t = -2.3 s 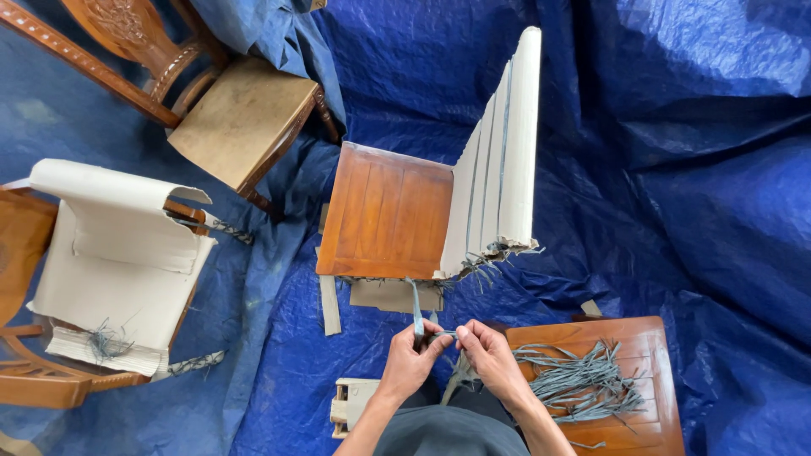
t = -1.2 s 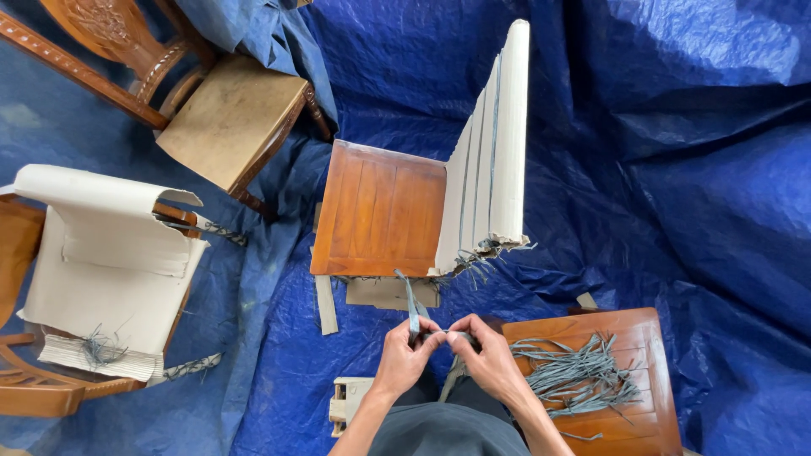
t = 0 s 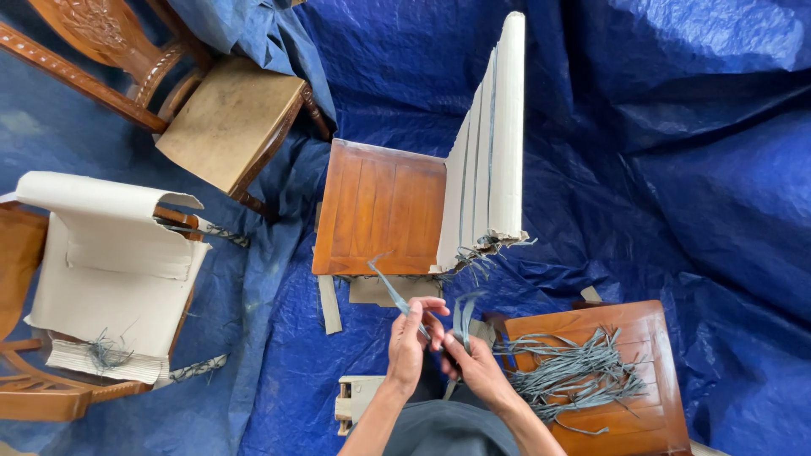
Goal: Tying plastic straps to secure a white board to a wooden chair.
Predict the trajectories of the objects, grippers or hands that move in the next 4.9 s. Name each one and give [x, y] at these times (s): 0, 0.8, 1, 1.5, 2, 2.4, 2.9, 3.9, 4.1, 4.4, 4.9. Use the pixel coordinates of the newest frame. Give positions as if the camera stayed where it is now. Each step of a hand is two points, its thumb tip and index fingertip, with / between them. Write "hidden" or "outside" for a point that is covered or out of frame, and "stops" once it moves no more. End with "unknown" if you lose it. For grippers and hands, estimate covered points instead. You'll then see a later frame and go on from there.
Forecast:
grey plastic strap: [405, 308] [435, 319] [440, 323] [445, 331] [442, 324] [447, 309] [461, 302] [555, 58] [503, 111] [461, 153] [453, 218]
long looped grey plastic strap: [463, 319] [474, 321] [474, 321] [475, 319] [475, 317] [498, 317] [538, 311] [587, 161] [538, 157] [504, 167] [475, 217]
left hand: [415, 305]/[440, 303] [417, 318]/[427, 337] [441, 331]/[437, 304] [454, 337]/[447, 331] [440, 324]/[435, 325] [421, 298]/[415, 302] [417, 289]/[411, 294] [477, 6]/[457, 25] [432, 13]/[422, 11] [416, 134]/[406, 138] [429, 202]/[425, 203]
right hand: [447, 337]/[438, 354] [459, 326]/[452, 337] [457, 327]/[452, 338] [459, 328]/[455, 337] [457, 325]/[456, 335] [481, 323]/[477, 336] [524, 323]/[522, 334] [612, 107]/[609, 112] [553, 89]/[548, 99] [490, 169]/[492, 177] [466, 231]/[461, 241]

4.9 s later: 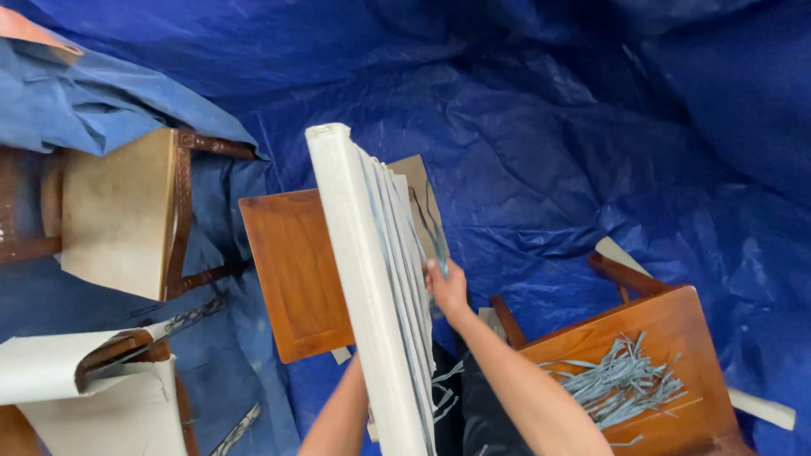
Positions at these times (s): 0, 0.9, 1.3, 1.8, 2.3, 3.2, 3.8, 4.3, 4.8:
grey plastic strap: [408, 260] [402, 243] [397, 271] [375, 292] [374, 297] [365, 266] [367, 266] [383, 272] [375, 258]
long looped grey plastic strap: [437, 241] [425, 342] [417, 382] [563, 370] [651, 365] [457, 362] [352, 371] [86, 394] outside
left hand: [369, 260]/[366, 258] [413, 324]/[421, 322] [409, 340]/[419, 350] [386, 332]/[400, 336] [383, 332]/[394, 343] [380, 342]/[394, 350] [386, 349]/[401, 356] [398, 352]/[411, 363] [397, 347]/[410, 357]
right hand: [430, 263]/[427, 278] [426, 336]/[419, 338] [419, 361]/[413, 364] [619, 379]/[617, 387] [730, 382]/[729, 390] [484, 350]/[482, 337] unknown

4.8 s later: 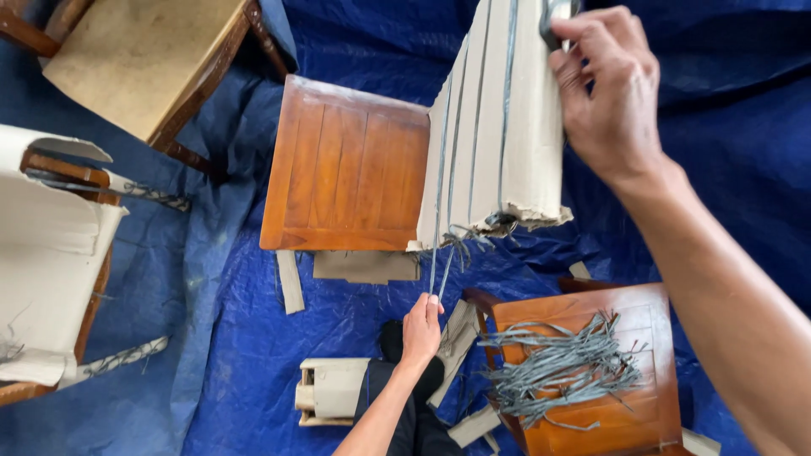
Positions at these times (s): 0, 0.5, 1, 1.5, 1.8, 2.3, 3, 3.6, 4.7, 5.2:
grey plastic strap: [438, 215] [446, 218] [467, 205] [473, 200] [470, 203] [453, 221] [454, 215] [455, 214] [462, 207] [460, 196]
long looped grey plastic strap: [555, 25] [644, 169] [373, 368] [344, 233] [380, 261] stops
left hand: [432, 299]/[439, 314] [435, 302]/[443, 314] [475, 320]/[473, 323] [477, 319]/[474, 320] [456, 326]/[455, 329] [443, 310]/[450, 324] [440, 305]/[449, 313] [451, 312]/[450, 326] [440, 286]/[441, 289] [440, 273]/[438, 270]
right hand: [557, 48]/[555, 26] [613, 236]/[619, 236] [354, 378]/[352, 379] [376, 220]/[383, 206] [423, 304]/[419, 294] [467, 284]/[458, 277] [466, 298]/[452, 285] [454, 280]/[442, 271] [461, 289]/[453, 276] [461, 286]/[456, 283]

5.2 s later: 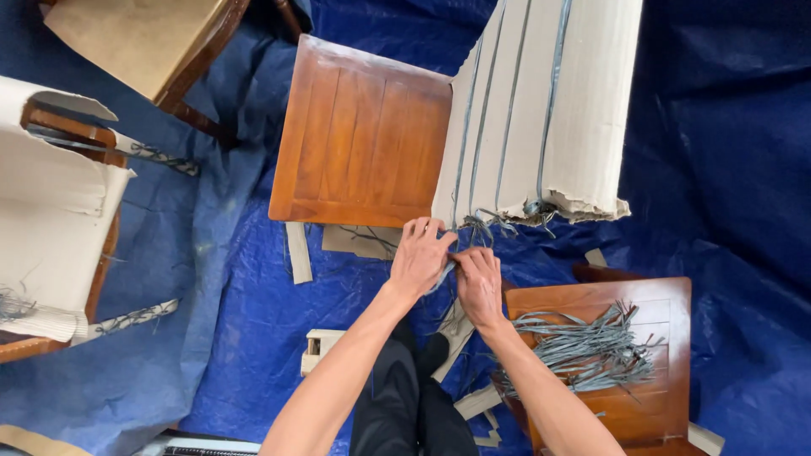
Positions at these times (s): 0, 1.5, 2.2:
grey plastic strap: [459, 177] [454, 215] [454, 209]
left hand: [434, 258]/[433, 254] [413, 230]/[418, 244] [450, 239]/[446, 243]
right hand: [455, 272]/[451, 269] [475, 276]/[474, 284] [471, 254]/[470, 270]

